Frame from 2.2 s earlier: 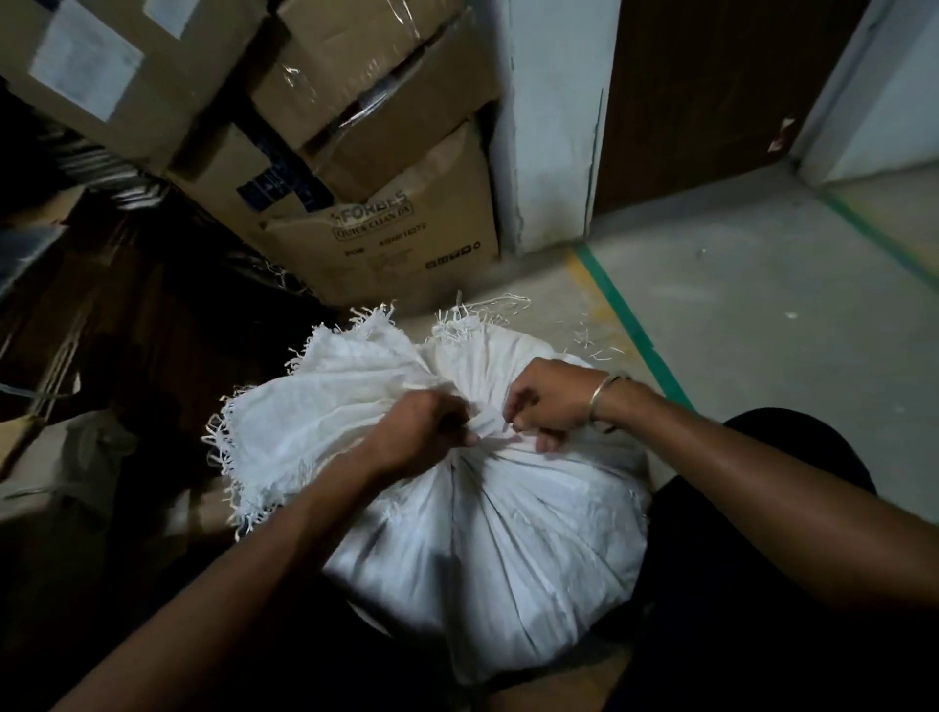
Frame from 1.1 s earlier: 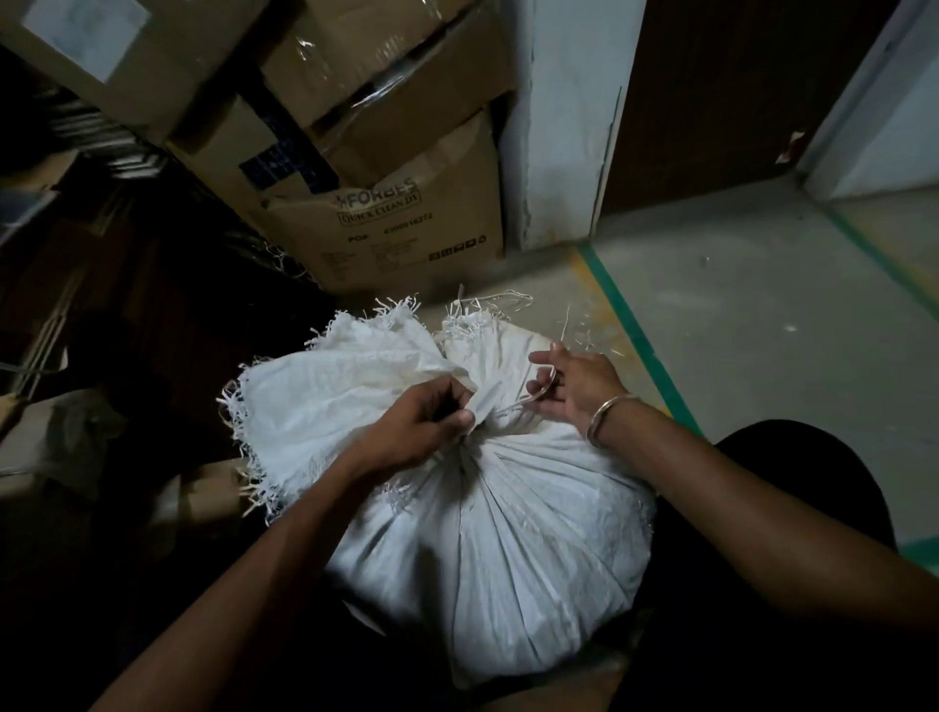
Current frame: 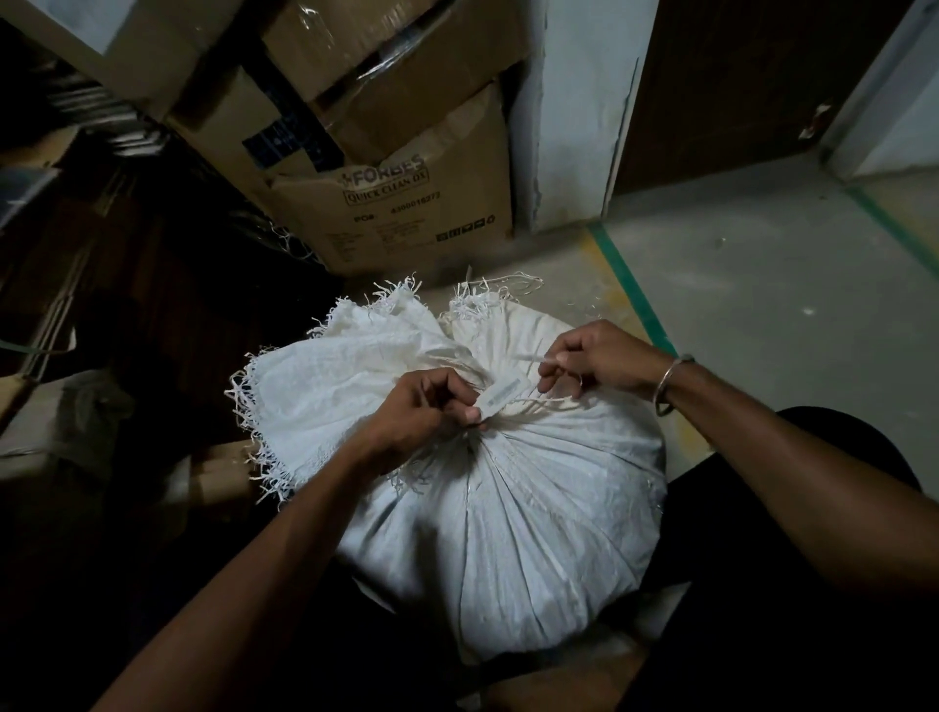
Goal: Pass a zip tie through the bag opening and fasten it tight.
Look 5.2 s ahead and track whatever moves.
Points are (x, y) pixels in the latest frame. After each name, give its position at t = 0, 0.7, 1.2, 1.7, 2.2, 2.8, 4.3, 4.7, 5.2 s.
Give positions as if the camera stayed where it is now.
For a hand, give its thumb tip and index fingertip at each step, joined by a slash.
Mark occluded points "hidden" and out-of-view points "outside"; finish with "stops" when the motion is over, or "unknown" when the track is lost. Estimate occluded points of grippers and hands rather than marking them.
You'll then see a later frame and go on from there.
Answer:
white zip tie with tag: (502, 399) (505, 402) (506, 402) (506, 401) (501, 400) (502, 398) (478, 434) (469, 442) (469, 439)
left hand: (475, 420)/(474, 413) (479, 423)/(476, 418) (483, 425)/(483, 412) (481, 420)/(488, 407) (476, 420)/(487, 406) (476, 419)/(486, 406) (459, 457)/(463, 446) stops
right hand: (555, 357)/(545, 374) (532, 397)/(534, 415) (530, 402)/(534, 417) (523, 403)/(521, 417) (522, 394)/(527, 414) (523, 399)/(524, 416) (494, 413)/(503, 425) (487, 413)/(491, 422) (489, 410)/(496, 421)

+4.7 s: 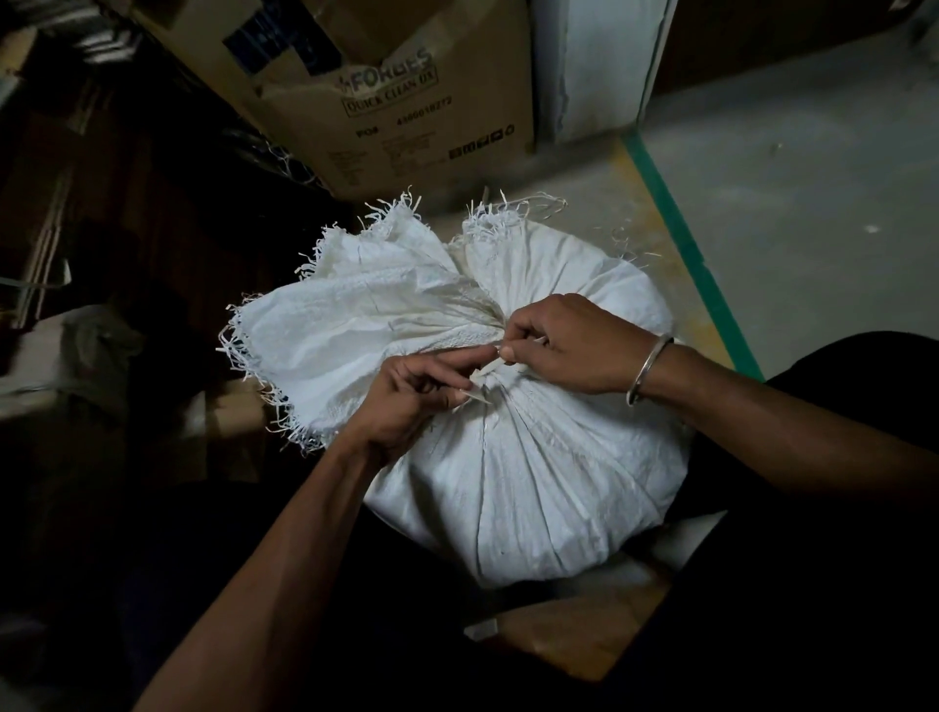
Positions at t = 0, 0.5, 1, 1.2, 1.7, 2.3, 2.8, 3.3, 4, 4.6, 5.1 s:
white woven sack: (475, 385) (475, 385) (475, 385) (475, 385) (475, 385) (475, 385) (475, 385) (477, 397) (474, 410) (477, 407) (464, 417)
white zip tie with tag: (484, 376) (485, 373) (479, 380) (479, 379) (479, 383) (486, 375) (485, 385) (474, 375) (506, 369) (503, 377) (509, 378)
left hand: (471, 400)/(476, 390) (468, 397)/(476, 387) (472, 399)/(472, 389) (467, 400)/(472, 391) (478, 400)/(475, 389) (482, 383)/(480, 379) (488, 380)/(479, 396) (477, 390)/(472, 399) (515, 396)/(479, 401) (493, 397)/(474, 411) (487, 404)/(468, 417)
right hand: (503, 344)/(509, 354) (506, 342)/(514, 354) (504, 342)/(510, 355) (504, 341)/(510, 354) (491, 357)/(498, 367) (500, 356)/(505, 367) (492, 409)/(481, 380) (488, 391)/(483, 386) (525, 371)/(518, 364) (520, 382)/(515, 376) (521, 374)/(524, 361)

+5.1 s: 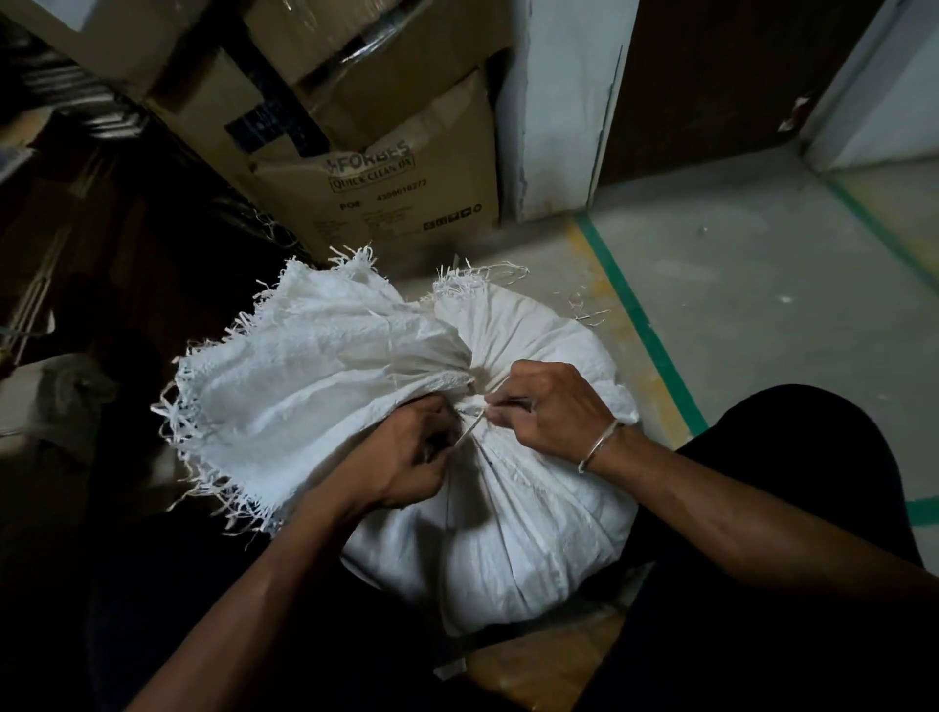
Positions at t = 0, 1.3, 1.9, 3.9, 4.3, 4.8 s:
white zip tie with tag: (475, 418) (465, 418) (467, 408) (507, 429) (491, 425) (488, 411)
left hand: (456, 442)/(439, 454) (454, 438)/(449, 447) (465, 424)/(456, 439) unknown
right hand: (486, 415)/(489, 404) (460, 411)/(490, 404) (482, 415)/(470, 402) (477, 436)/(482, 426) (509, 414)/(496, 405) (507, 411)/(495, 408)

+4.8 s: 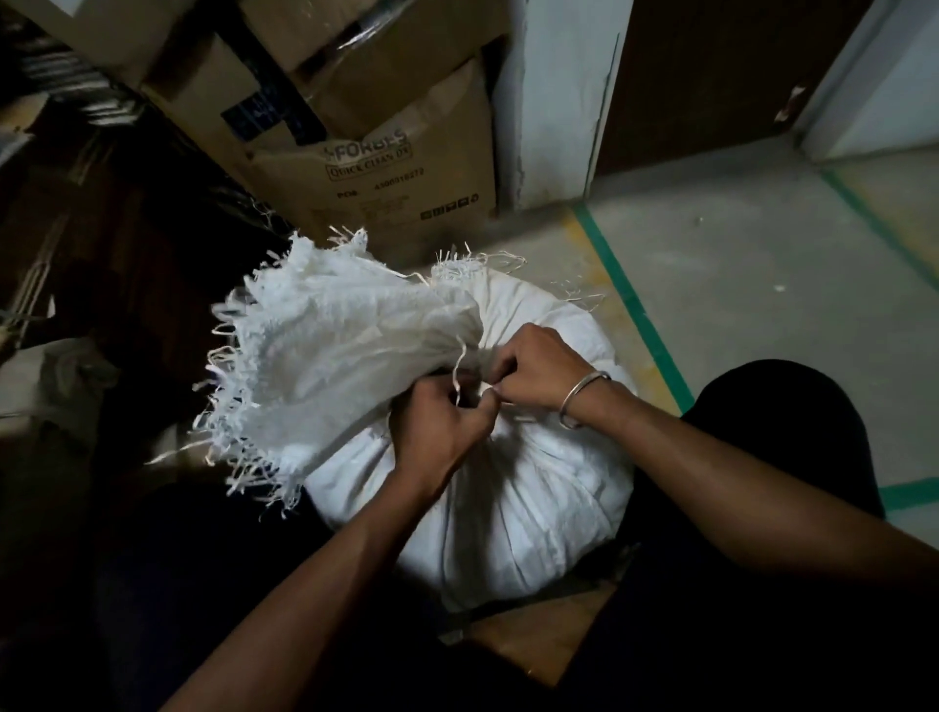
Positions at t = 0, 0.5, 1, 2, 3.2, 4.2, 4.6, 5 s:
white zip tie with tag: (486, 391) (490, 396) (497, 397) (470, 410) (490, 431) (507, 422) stops
left hand: (495, 385)/(476, 405) (506, 394)/(469, 401) (459, 432)/(459, 410) (456, 421)/(467, 395) (464, 425)/(456, 421) (467, 425)/(460, 419) (461, 431)/(458, 421) (459, 433)/(457, 420)
right hand: (504, 390)/(493, 388) (500, 401)/(493, 396) (557, 370)/(533, 375) (501, 429)/(510, 432) (543, 455)/(531, 456) (585, 348)/(547, 372) (549, 410)/(576, 404) (557, 416)/(556, 412)

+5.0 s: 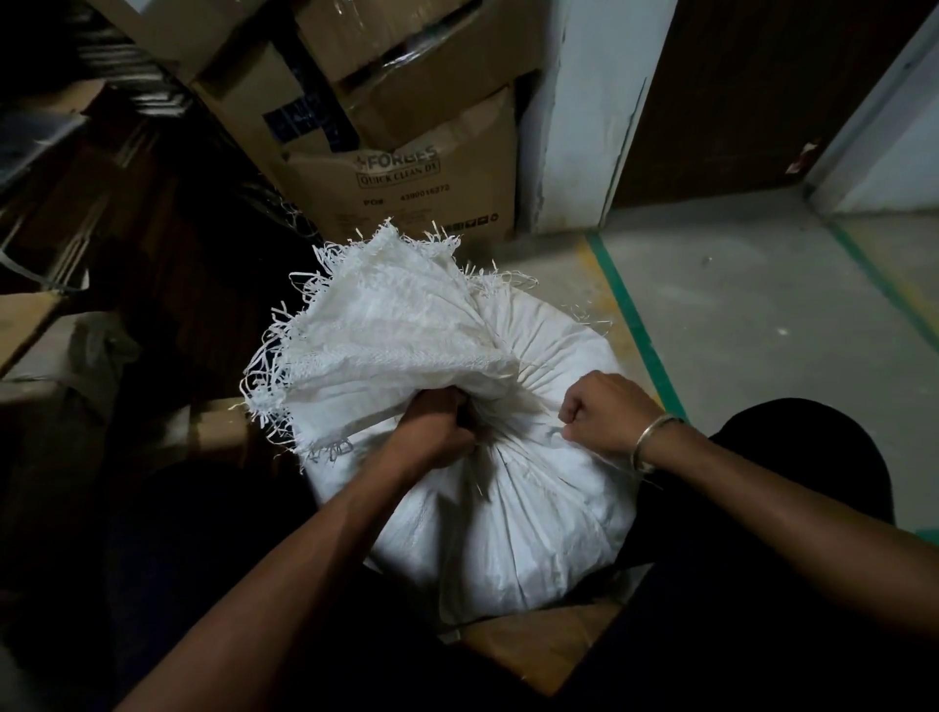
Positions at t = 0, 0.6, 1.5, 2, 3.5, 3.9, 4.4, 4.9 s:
white zip tie with tag: (514, 426) (493, 442) (499, 434) (496, 438) (487, 448) (491, 441) (490, 443) (492, 431)
right hand: (567, 429)/(566, 425) (539, 482)/(532, 467) (534, 439)/(526, 429) (527, 444)/(536, 453) (545, 457)/(536, 462) (556, 447)/(544, 451) (553, 451)/(544, 455) (547, 439)/(539, 446)

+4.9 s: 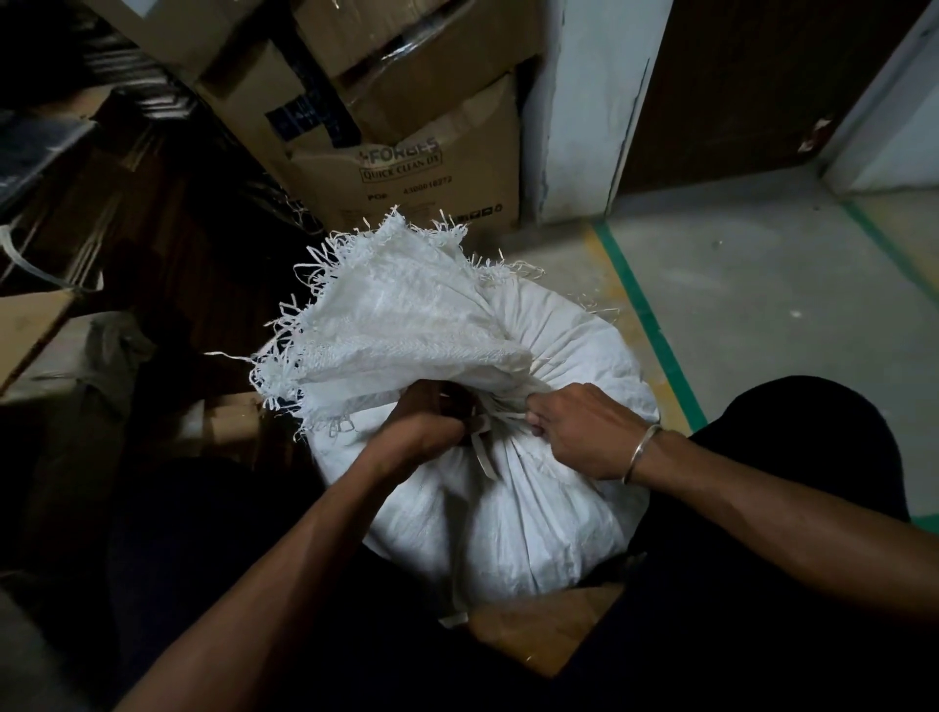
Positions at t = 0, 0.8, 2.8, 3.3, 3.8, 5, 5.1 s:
white woven sack: (472, 404) (471, 404) hidden (470, 407) (473, 423) (478, 435) (479, 433)
white zip tie with tag: (496, 417) (498, 419) hidden (502, 402) hidden (519, 406) (524, 403)

